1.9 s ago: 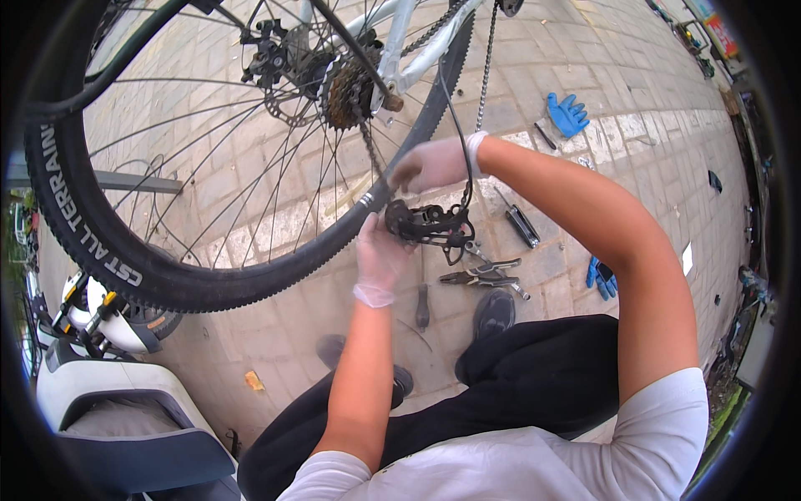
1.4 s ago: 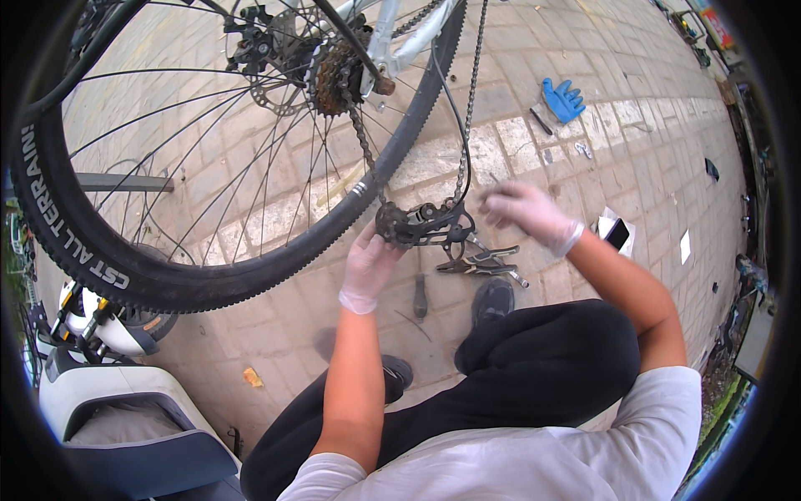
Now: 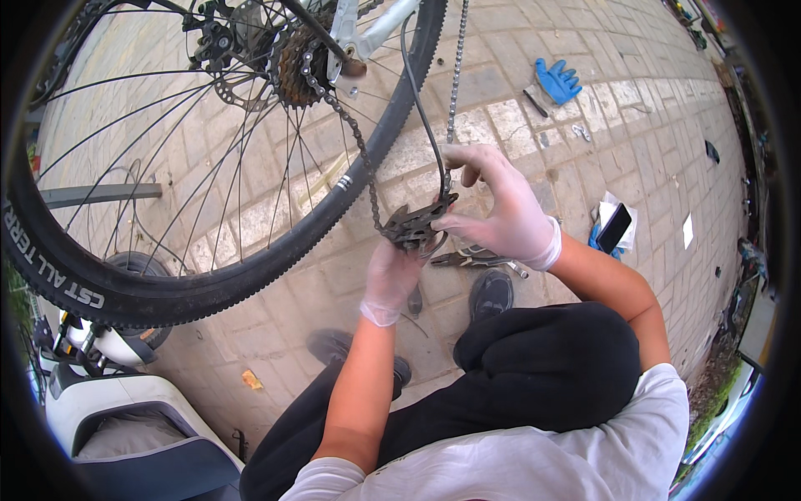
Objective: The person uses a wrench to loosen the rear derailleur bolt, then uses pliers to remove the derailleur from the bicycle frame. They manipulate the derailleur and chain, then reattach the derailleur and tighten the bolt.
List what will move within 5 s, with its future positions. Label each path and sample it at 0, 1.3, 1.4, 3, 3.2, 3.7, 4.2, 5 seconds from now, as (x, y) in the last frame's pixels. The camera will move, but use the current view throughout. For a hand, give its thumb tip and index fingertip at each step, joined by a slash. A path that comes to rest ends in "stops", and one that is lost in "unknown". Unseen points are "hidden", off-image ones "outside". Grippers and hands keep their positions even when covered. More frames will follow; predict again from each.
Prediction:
black rear derailleur: (414, 225) (393, 215) (390, 217) (450, 159) (470, 150) (460, 158) (474, 153) (400, 102)
metal bicycle chain: (370, 175) (377, 118) (375, 119) (405, 101) (406, 87) (392, 111) (383, 120) (306, 162)
black shift cable: (425, 123) (437, 109) (435, 108) (474, 101) (483, 96) (465, 96) (470, 95) (441, 82)
left hand: (381, 234)/(407, 212) (354, 208)/(373, 228) (351, 208)/(370, 230) (415, 128)/(432, 123) (435, 116)/(451, 112) (402, 134)/(413, 128) (428, 107)/(423, 103) (311, 155)/(320, 161)
right hand: (445, 225)/(448, 158) (463, 194)/(465, 170) (457, 188)/(455, 166) (522, 156)/(500, 149) (479, 106)/(467, 95) (442, 158)/(431, 147) (453, 156)/(446, 137) (393, 120)/(377, 78)

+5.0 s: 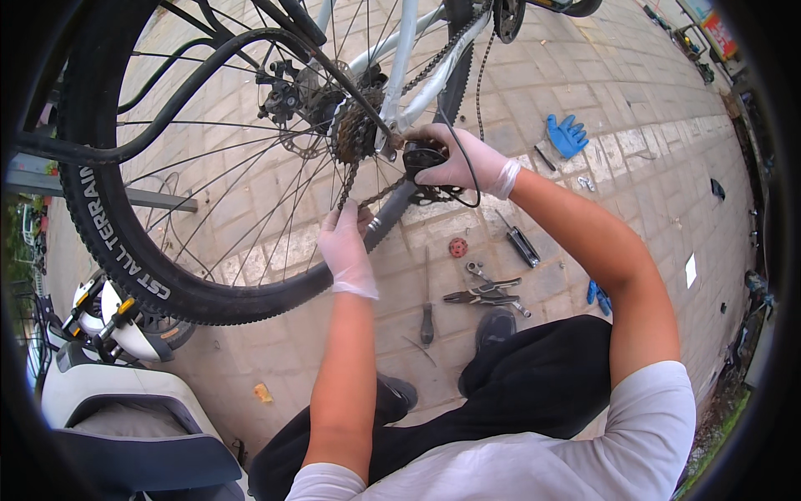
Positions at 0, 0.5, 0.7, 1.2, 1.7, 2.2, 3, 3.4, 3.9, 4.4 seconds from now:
black rear derailleur: (427, 163) (429, 185) (425, 202) (410, 229) (414, 227) (410, 238) (409, 256) (422, 264) stops
metal bicycle chain: (345, 204) (355, 209) (346, 210) (360, 206) (371, 195) (339, 211) (333, 226) (370, 220) (399, 200) (394, 212)
black shift cable: (461, 148) (461, 160) (461, 162) (461, 162) (459, 164) (471, 162) (468, 158) (465, 181) (474, 175) (469, 190)
left hand: (350, 199)/(357, 204) (401, 202)/(409, 197) (385, 207)/(402, 201) (407, 244)/(391, 222) (410, 247)/(414, 239) (404, 256)/(405, 251) (391, 263)/(395, 248) (415, 280)/(415, 265) (412, 280)/(411, 258) (420, 277)/(422, 265)
right hand: (421, 178)/(409, 140) (430, 203)/(415, 170) (426, 183)/(414, 177) (443, 161)/(421, 171) (462, 203)/(448, 192) (477, 196)/(465, 189) (475, 201)/(464, 194) (455, 247)/(451, 240) (457, 241)/(454, 240) (465, 253)/(460, 245)

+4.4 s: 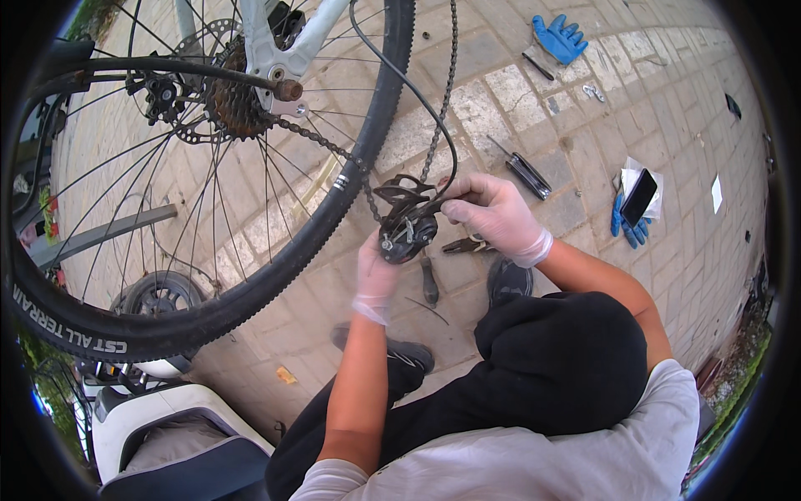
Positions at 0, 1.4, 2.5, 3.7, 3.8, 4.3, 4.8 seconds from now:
black rear derailleur: (408, 224) (406, 219) (424, 209) (470, 141) (466, 136) (456, 160) (441, 177)
metal bicycle chain: (359, 164) (345, 162) (338, 170) (356, 138) (356, 137) (364, 144) (355, 149)
black shift cable: (438, 121) (410, 114) (422, 122) (415, 95) (407, 97) (403, 107) (409, 85)
left hand: (405, 235)/(405, 219) (421, 240)/(391, 224) (432, 245)/(418, 218) (444, 158)/(441, 150) (435, 158)/(433, 148) (422, 177)/(424, 170) (423, 193)/(418, 190)
right hand: (447, 205)/(440, 194) (416, 177)/(425, 194) (430, 235)/(430, 197) (491, 156)/(475, 120) (489, 147)/(469, 113) (458, 167)/(445, 133) (429, 138)/(436, 138)

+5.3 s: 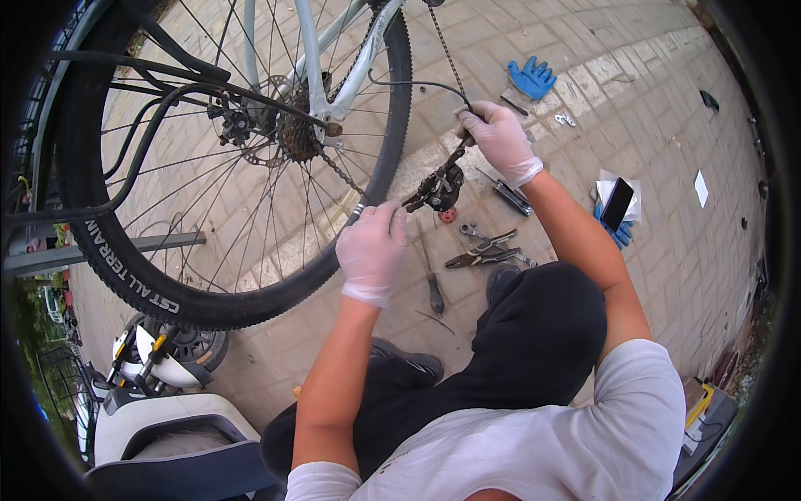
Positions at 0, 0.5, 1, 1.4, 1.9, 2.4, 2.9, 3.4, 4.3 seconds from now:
black rear derailleur: (439, 187) (437, 192) (441, 190) (443, 184) (435, 174) (443, 191) (441, 195) (425, 195) (398, 189)
metal bicycle chain: (358, 190) (370, 187) (372, 183) (373, 183) (348, 175) (351, 176) (362, 183) (343, 187) (355, 181)
black shift cable: (447, 88) (440, 103) (451, 99) (442, 114) (429, 121) (418, 137) (440, 121) (434, 122) (378, 144)
left hand: (401, 212)/(395, 207) (394, 213)/(389, 209) (403, 211)/(396, 205) (424, 205)/(415, 196) (428, 181)/(417, 177) (430, 196)/(418, 196) (349, 173)/(338, 170) (324, 150)/(322, 149) (299, 191)/(300, 189)
right hand: (460, 113)/(457, 120) (447, 128)/(446, 130) (457, 125)/(460, 132) (453, 138)/(461, 146) (445, 145)/(453, 147) (441, 214)/(446, 192) (443, 204)/(450, 194) (430, 206)/(436, 195) (410, 188)/(415, 177)

